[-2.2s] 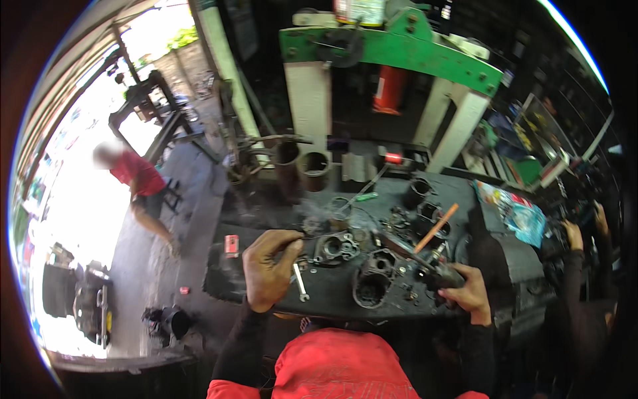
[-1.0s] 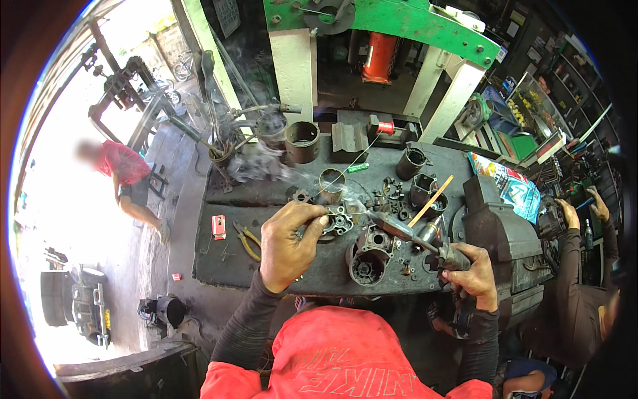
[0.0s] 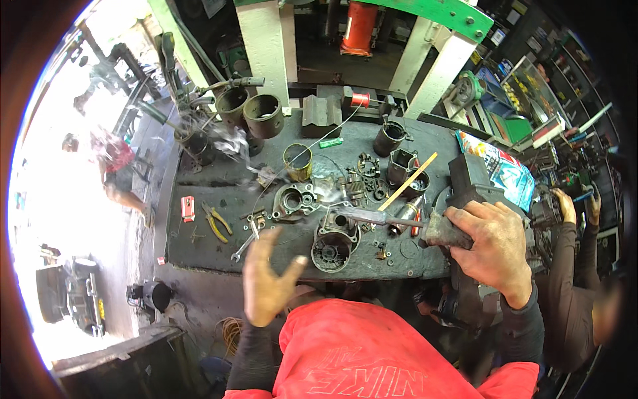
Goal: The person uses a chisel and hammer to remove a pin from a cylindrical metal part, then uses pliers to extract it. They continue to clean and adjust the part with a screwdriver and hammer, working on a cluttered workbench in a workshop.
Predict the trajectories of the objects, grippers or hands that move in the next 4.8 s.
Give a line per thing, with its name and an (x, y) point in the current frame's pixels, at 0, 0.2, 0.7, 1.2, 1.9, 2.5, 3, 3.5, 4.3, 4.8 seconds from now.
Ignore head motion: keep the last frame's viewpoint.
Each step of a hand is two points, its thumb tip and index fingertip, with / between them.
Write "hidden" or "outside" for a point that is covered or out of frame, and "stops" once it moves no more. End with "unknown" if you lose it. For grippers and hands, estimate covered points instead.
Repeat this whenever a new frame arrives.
large soldering iron with cloth-wrapped handle: (419, 224) (415, 220) (419, 228) (420, 231) (420, 236) (420, 239) (420, 235) (420, 230) (414, 223) (418, 236)
left hand: (302, 263)/(278, 231) (352, 261)/(310, 222) (356, 251)/(321, 215) stops
right hand: (458, 247)/(453, 216) (454, 243)/(446, 209) (454, 256)/(448, 218) (454, 259)/(448, 221) (451, 264)/(447, 227) (450, 266)/(446, 231) (454, 263)/(448, 225) (457, 260)/(446, 219) (455, 237)/(444, 214) (455, 260)/(448, 230)

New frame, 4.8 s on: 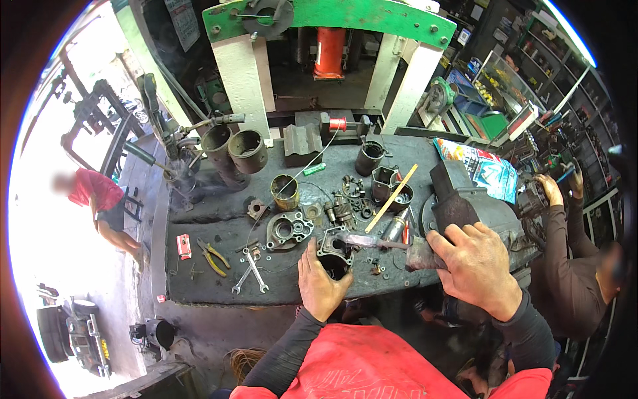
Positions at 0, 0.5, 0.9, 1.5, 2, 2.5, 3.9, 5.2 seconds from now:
large soldering iron with cloth-wrapped handle: (407, 247) (404, 253) (406, 246) (408, 242) (402, 238) (405, 253) (397, 262) (405, 258)
orange hacksaw blade: (392, 199) (392, 199) (392, 199) (392, 199) (392, 199) (392, 199) (390, 199) (239, 255)
left hand: (349, 272)/(312, 239) (347, 274)/(313, 240) (347, 276)/(318, 243) (347, 277)/(320, 243) (348, 274)/(320, 241) (349, 272)/(318, 242) (377, 222)/(363, 217) (319, 237)/(319, 227)
right hand: (445, 264)/(434, 237) (437, 280)/(432, 245) (444, 270)/(432, 234) (447, 261)/(434, 232) (446, 252)/(429, 226) (441, 277)/(435, 245) (427, 285)/(428, 265) (441, 287)/(434, 249)

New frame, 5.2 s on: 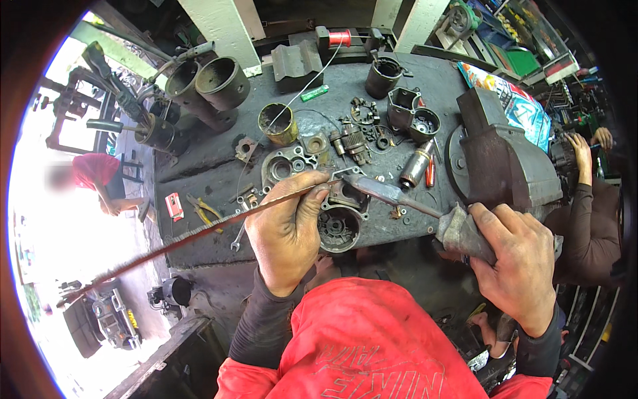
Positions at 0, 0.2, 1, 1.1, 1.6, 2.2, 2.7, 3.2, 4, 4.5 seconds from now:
large soldering iron with cloth-wrapped handle: (439, 214) (437, 215) (436, 211) (435, 211) (431, 214) (432, 218) (433, 219) (445, 227) (438, 227) (430, 219)
orange hacksaw blade: (214, 226) (225, 244) (221, 223) (215, 218) (198, 234) (251, 234) (283, 225) stops
red-handled flat screwdriver: (431, 167) (431, 167) (431, 167) (431, 167) (431, 167) (431, 167) (431, 167) (431, 167) (429, 155) (526, 105)
left hand: (322, 187)/(320, 173) (327, 187)/(324, 177) (322, 183)/(325, 173) (322, 182)/(325, 173) (311, 226)/(316, 218) (273, 270)/(270, 275) (312, 120)/(311, 101) (406, 115)/(410, 103) (414, 180)/(416, 179) (506, 115)/(519, 105)
right hand: (480, 258)/(478, 210) (479, 258)/(477, 210) (479, 246)/(475, 206) (479, 246)/(475, 206) (474, 247)/(473, 217) (466, 248)/(469, 222) (458, 245)/(466, 241) (443, 256)/(451, 247) (449, 261)/(458, 253) (465, 248)/(468, 225)

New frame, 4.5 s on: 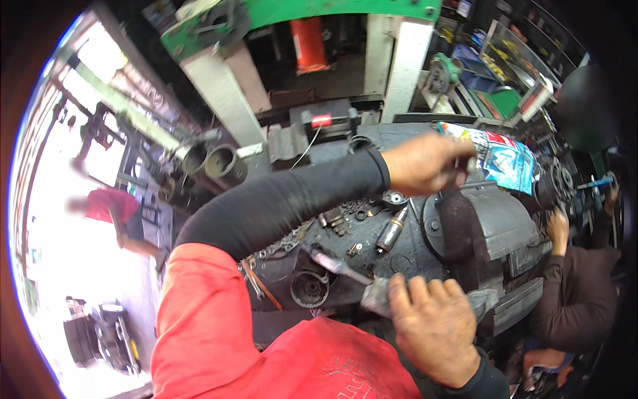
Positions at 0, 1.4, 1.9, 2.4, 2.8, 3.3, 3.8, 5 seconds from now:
large soldering iron with cloth-wrapped handle: (369, 282) (390, 270) (388, 270) (388, 272) stops
red-handled flat screwdriver: (461, 170) (222, 285) (219, 289) (214, 277) (215, 277) (226, 288) (227, 259) (226, 276)
left hand: (452, 180)/(465, 167) (175, 301)/(224, 274) (176, 302)/(218, 281) (170, 281)/(208, 271) (170, 276)/(214, 267) (186, 301)/(232, 284) (178, 234)/(228, 235) (174, 250)/(230, 247)
right hand: (401, 304)/(405, 286) (429, 306)/(413, 262) (429, 305)/(411, 262) (431, 309)/(412, 264) stops

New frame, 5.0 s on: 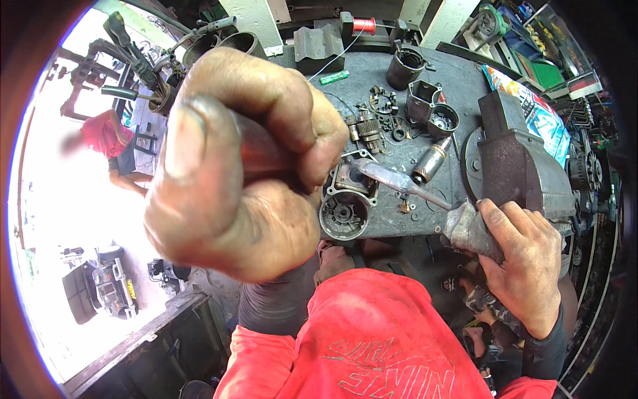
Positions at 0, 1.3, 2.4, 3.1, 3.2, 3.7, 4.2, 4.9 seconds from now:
red-handled flat screwdriver: (264, 155) (237, 186) (246, 129) (301, 94) (301, 86) (295, 100) (243, 150) (222, 202)
left hand: (129, 105)/(266, 106) (144, 193)/(248, 170) (151, 93)/(252, 79) (195, 8)/(270, 20) (205, 0)/(281, 26) (158, 41)/(271, 45) (143, 129)/(251, 110) (134, 201)/(244, 186)

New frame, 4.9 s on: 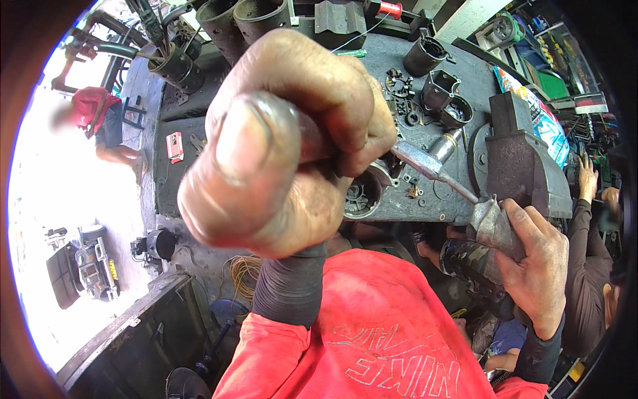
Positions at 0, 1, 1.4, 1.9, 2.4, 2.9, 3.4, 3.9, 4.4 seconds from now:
large soldering iron with cloth-wrapped handle: (475, 200) (481, 201) stops
red-handled flat screwdriver: (314, 140) (261, 193) (219, 238) (201, 227) (196, 246) (191, 134) (212, 147) (215, 159) (209, 131)
left hand: (153, 115)/(326, 129) (163, 307)/(274, 167) (202, 301)/(248, 223) (184, 276)/(212, 223) (169, 294)/(200, 232) (121, 137)/(180, 112) (155, 161)/(203, 165) (177, 187)/(204, 161) (170, 132)/(200, 153)
right hand: (503, 256)/(508, 202) (508, 256)/(511, 202) (510, 253)/(513, 200) (522, 263)/(516, 202) (522, 266)/(519, 206) (515, 262)/(515, 204) (518, 264)/(515, 203) (522, 263)/(519, 204) (515, 260)/(515, 202)

